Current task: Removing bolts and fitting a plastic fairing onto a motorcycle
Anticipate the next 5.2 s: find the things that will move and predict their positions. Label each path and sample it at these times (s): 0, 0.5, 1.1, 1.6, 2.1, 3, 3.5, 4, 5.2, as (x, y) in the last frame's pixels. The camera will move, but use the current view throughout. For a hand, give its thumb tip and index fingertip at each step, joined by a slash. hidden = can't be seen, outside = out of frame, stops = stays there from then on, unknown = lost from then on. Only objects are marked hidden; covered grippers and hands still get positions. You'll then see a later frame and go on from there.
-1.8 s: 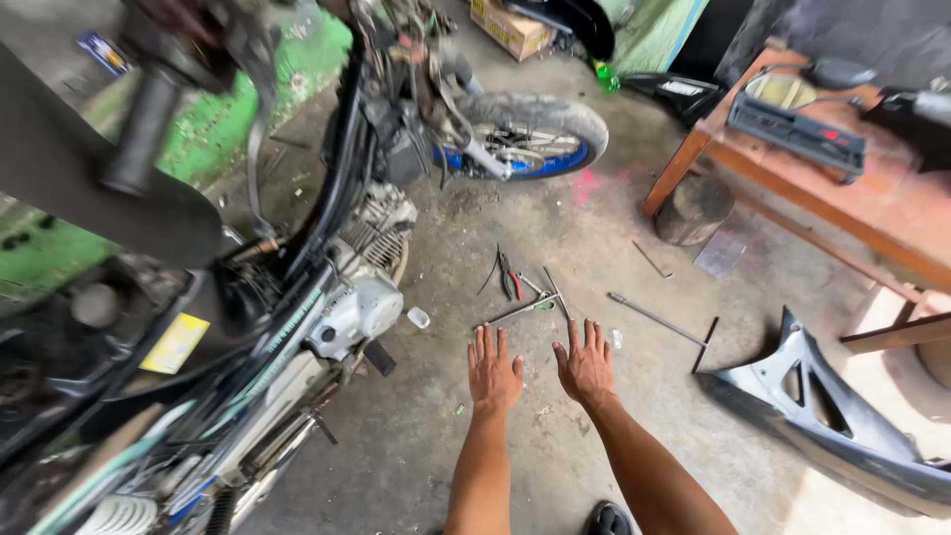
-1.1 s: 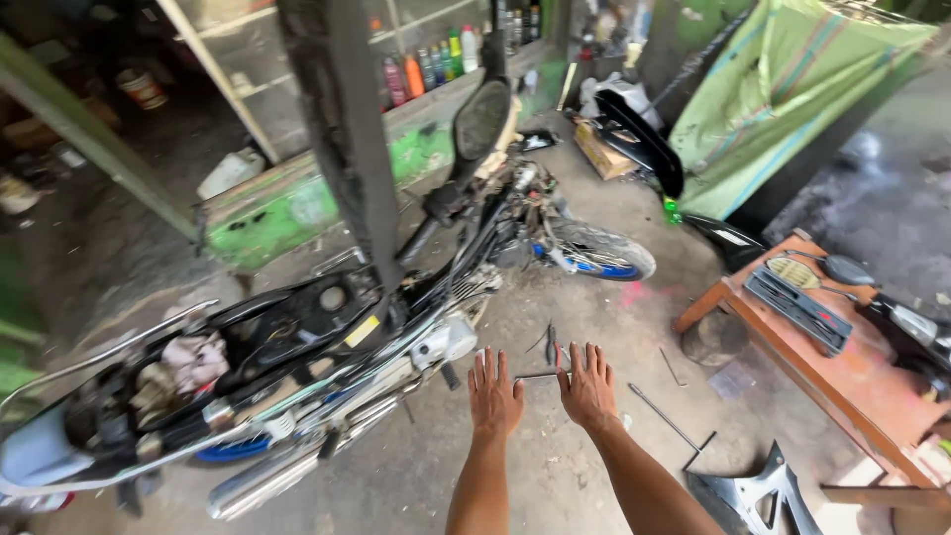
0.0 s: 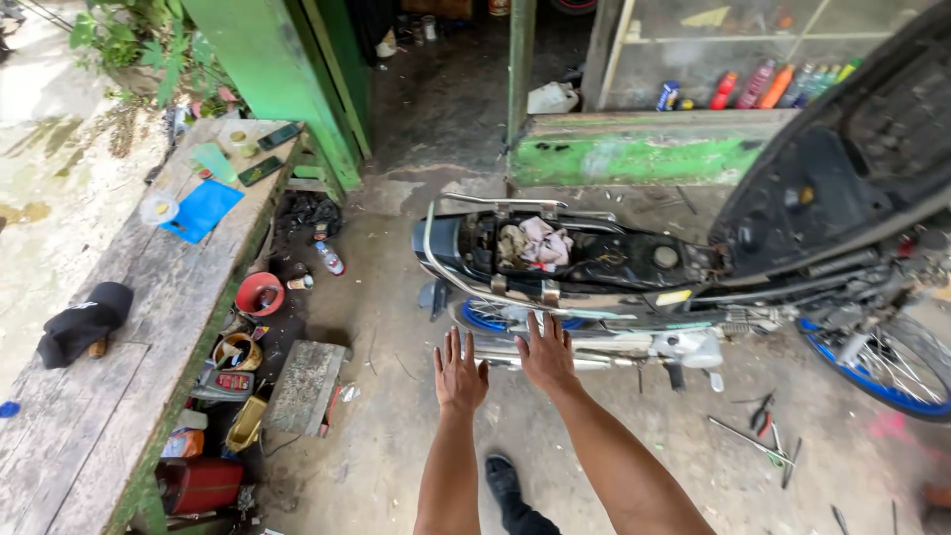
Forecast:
left hand: (486, 366)/(468, 332) (454, 246)/(438, 219) (425, 208)/(419, 189) (380, 173)/(382, 160) (411, 115)/(416, 104) (507, 94)/(522, 89) (555, 98)/(569, 95) (594, 114)/(610, 102) (611, 214)/(624, 209)
right hand: (517, 337)/(531, 314) (469, 223)/(482, 210) (441, 186)/(458, 179) (400, 161)/(419, 158) (430, 118)/(450, 118) (520, 111)/(538, 120) (568, 114)/(582, 127) (611, 124)/(628, 134) (627, 232)/(640, 238)

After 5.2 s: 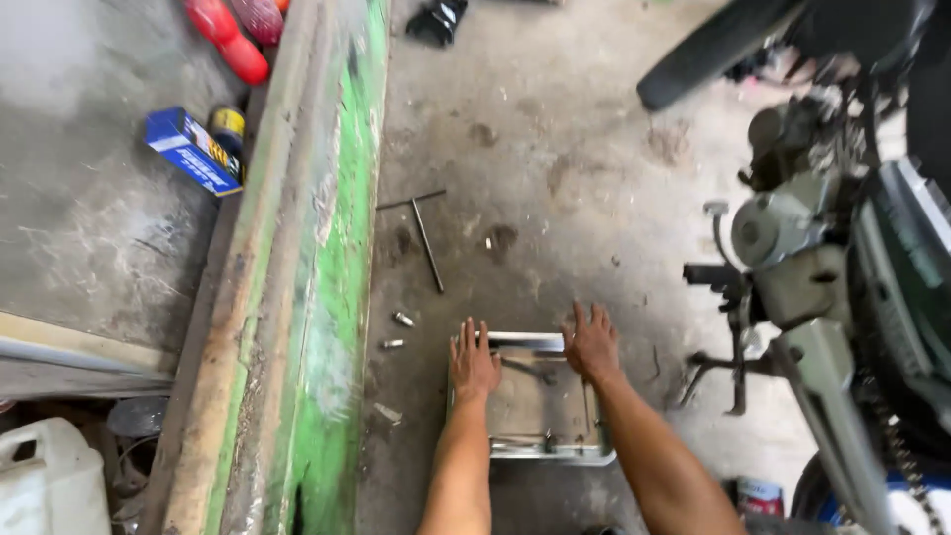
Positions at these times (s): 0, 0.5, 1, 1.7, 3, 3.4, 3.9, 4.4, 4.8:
rectangular steel tray: (530, 398) (530, 398) (525, 397) (508, 349) stops
left hand: (497, 356)/(482, 325) (493, 392)/(484, 358) (479, 399)/(460, 372) (465, 359)/(444, 334) (485, 356)/(475, 328) (489, 353)/(478, 328) (483, 357)/(476, 331) (468, 358)/(463, 329) (501, 360)/(498, 327)
right hand: (563, 327)/(578, 303) (569, 371)/(584, 348) (581, 394)/(598, 375) (575, 350)/(576, 331) (564, 345)/(559, 327) (564, 346)/(559, 334) (562, 351)/(559, 335) (550, 346)/(547, 337) (522, 352)/(522, 343)

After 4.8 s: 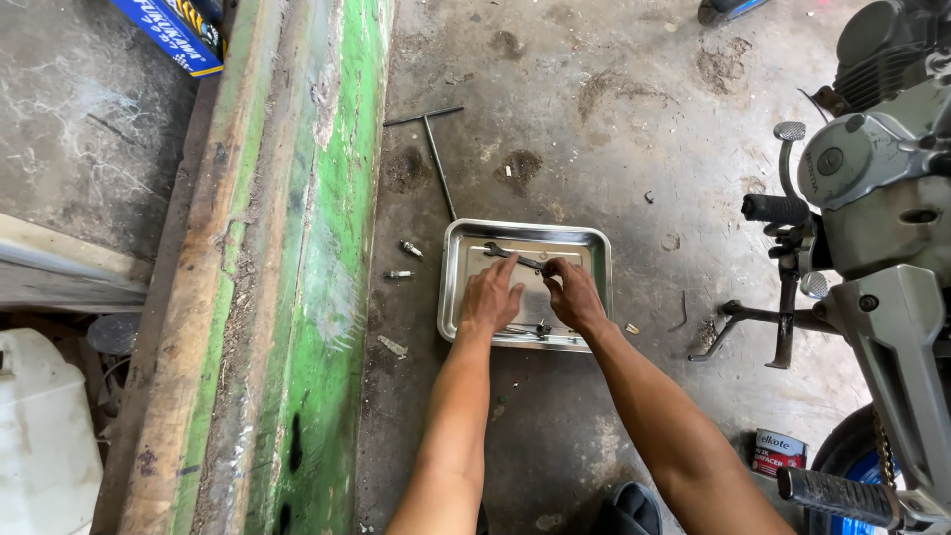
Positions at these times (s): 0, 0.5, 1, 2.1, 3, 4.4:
handful of small bolts: (544, 270) (519, 274) (467, 290) (473, 283) (540, 278) (536, 274)
left hand: (518, 289)/(517, 253) (516, 282)/(521, 272) (470, 297)/(471, 285) (473, 294)/(475, 283) (540, 286)/(544, 276) (532, 280)/(541, 261)
right hand: (544, 280)/(544, 270) (522, 283)/(523, 266) (492, 306)/(488, 298) (507, 311)/(505, 305) (534, 288)/(544, 276) (540, 271)/(541, 262)

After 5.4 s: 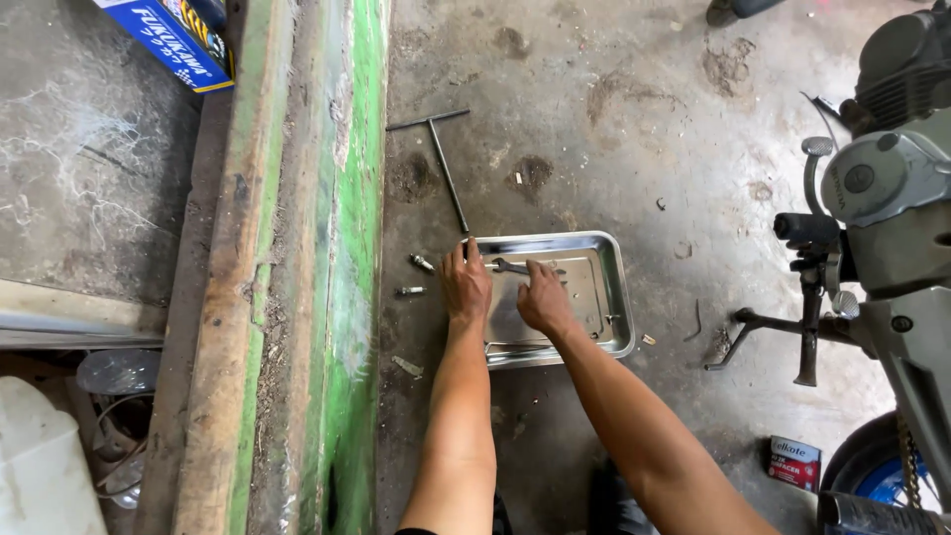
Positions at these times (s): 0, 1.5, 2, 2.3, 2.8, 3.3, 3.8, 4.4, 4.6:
T-handle socket wrench: (447, 169) (448, 146) (564, 107) outside outside outside outside outside outside
left hand: (480, 258)/(472, 239) (439, 237)/(435, 221) (512, 170)/(511, 147) (574, 89)/(571, 59) outside outside outside outside outside
right hand: (523, 285)/(529, 261) (474, 192)/(485, 179) (585, 187)/(589, 178) (673, 105)/(675, 63) outside outside outside outside outside

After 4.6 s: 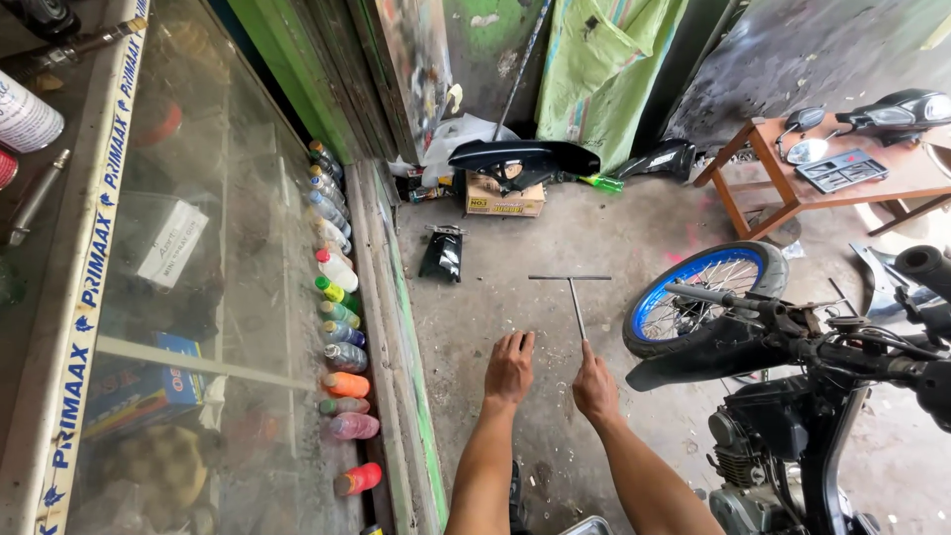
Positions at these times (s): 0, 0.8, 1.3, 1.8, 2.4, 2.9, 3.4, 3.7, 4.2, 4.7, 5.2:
T-handle socket wrench: (576, 308) (579, 282) (575, 270) (610, 243) (671, 170) (707, 155) (735, 166) (759, 201) (761, 213) (667, 232) (595, 249)
left hand: (532, 349)/(531, 332) (529, 311)/(531, 297) (524, 285)/(524, 271) (557, 255)/(561, 240) (626, 166)/(631, 152) (671, 125)/(684, 114) (705, 129)/(724, 122) (739, 146)/(761, 140) (766, 152)/(793, 157) (685, 181)/(694, 192) (632, 199)/(639, 213)
right hand: (586, 367)/(585, 341) (585, 338)/(586, 312) (579, 326)/(582, 301) (610, 302)/(615, 275) (661, 224)/(671, 203) (682, 200)/(698, 184) (694, 193)/(716, 187) (710, 220)/(736, 216) (700, 207)/(727, 213) (615, 197)/(635, 214) (561, 209)/(573, 224)

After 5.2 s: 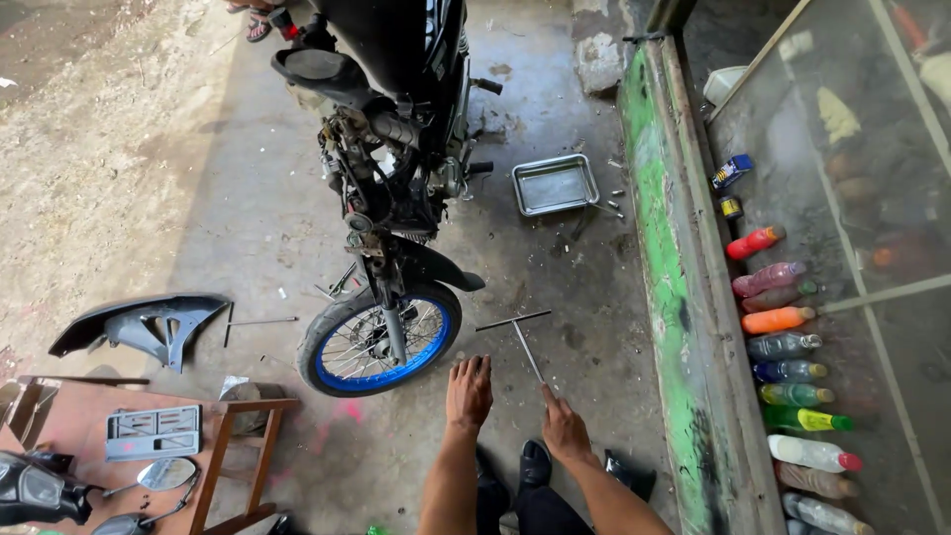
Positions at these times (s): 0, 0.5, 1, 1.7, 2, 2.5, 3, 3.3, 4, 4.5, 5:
T-handle socket wrench: (528, 349) (526, 340) (518, 342) (528, 325) (522, 328) (516, 334) (517, 346) stops
left hand: (487, 375)/(487, 354) (476, 362)/(478, 345) (465, 352)/(469, 337) (487, 340)/(491, 329) (491, 336)/(495, 326) (495, 341)/(497, 332) (493, 347)/(498, 338) (493, 348)/(497, 339) (526, 365)/(533, 352) (562, 408)/(576, 398) (556, 398)/(568, 389)
right hand: (549, 410)/(543, 383) (536, 399)/(537, 373) (519, 394)/(523, 373) (530, 363)/(531, 346) (523, 363)/(525, 347) (512, 373)/(518, 356) (529, 382)/(538, 376) (546, 399)/(555, 396) (564, 423)/(573, 420) (578, 450)/(590, 449) (579, 438)/(588, 433)

